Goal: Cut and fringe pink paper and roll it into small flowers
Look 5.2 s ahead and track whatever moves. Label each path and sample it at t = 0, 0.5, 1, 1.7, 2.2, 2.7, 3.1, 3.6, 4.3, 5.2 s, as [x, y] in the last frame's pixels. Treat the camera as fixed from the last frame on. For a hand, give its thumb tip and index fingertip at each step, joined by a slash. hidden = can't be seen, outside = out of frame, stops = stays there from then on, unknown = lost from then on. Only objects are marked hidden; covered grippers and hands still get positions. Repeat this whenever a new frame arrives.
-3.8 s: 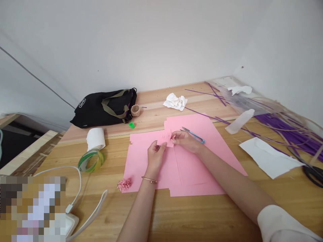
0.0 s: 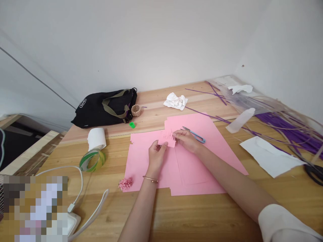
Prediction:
fringed pink paper strip: [168, 138] [168, 139] [167, 140] [157, 137] [159, 138] stops
left hand: [168, 142]/[166, 140] [168, 142]/[167, 141] [171, 144]/[170, 141] [160, 142]/[161, 141] [162, 142]/[162, 142] [162, 141]/[162, 143] [161, 141]/[162, 142] [162, 141]/[162, 142] stops
right hand: [173, 135]/[172, 136] [172, 135]/[173, 136] [171, 135]/[172, 137] [165, 140]/[165, 145] [166, 142]/[166, 143] stops

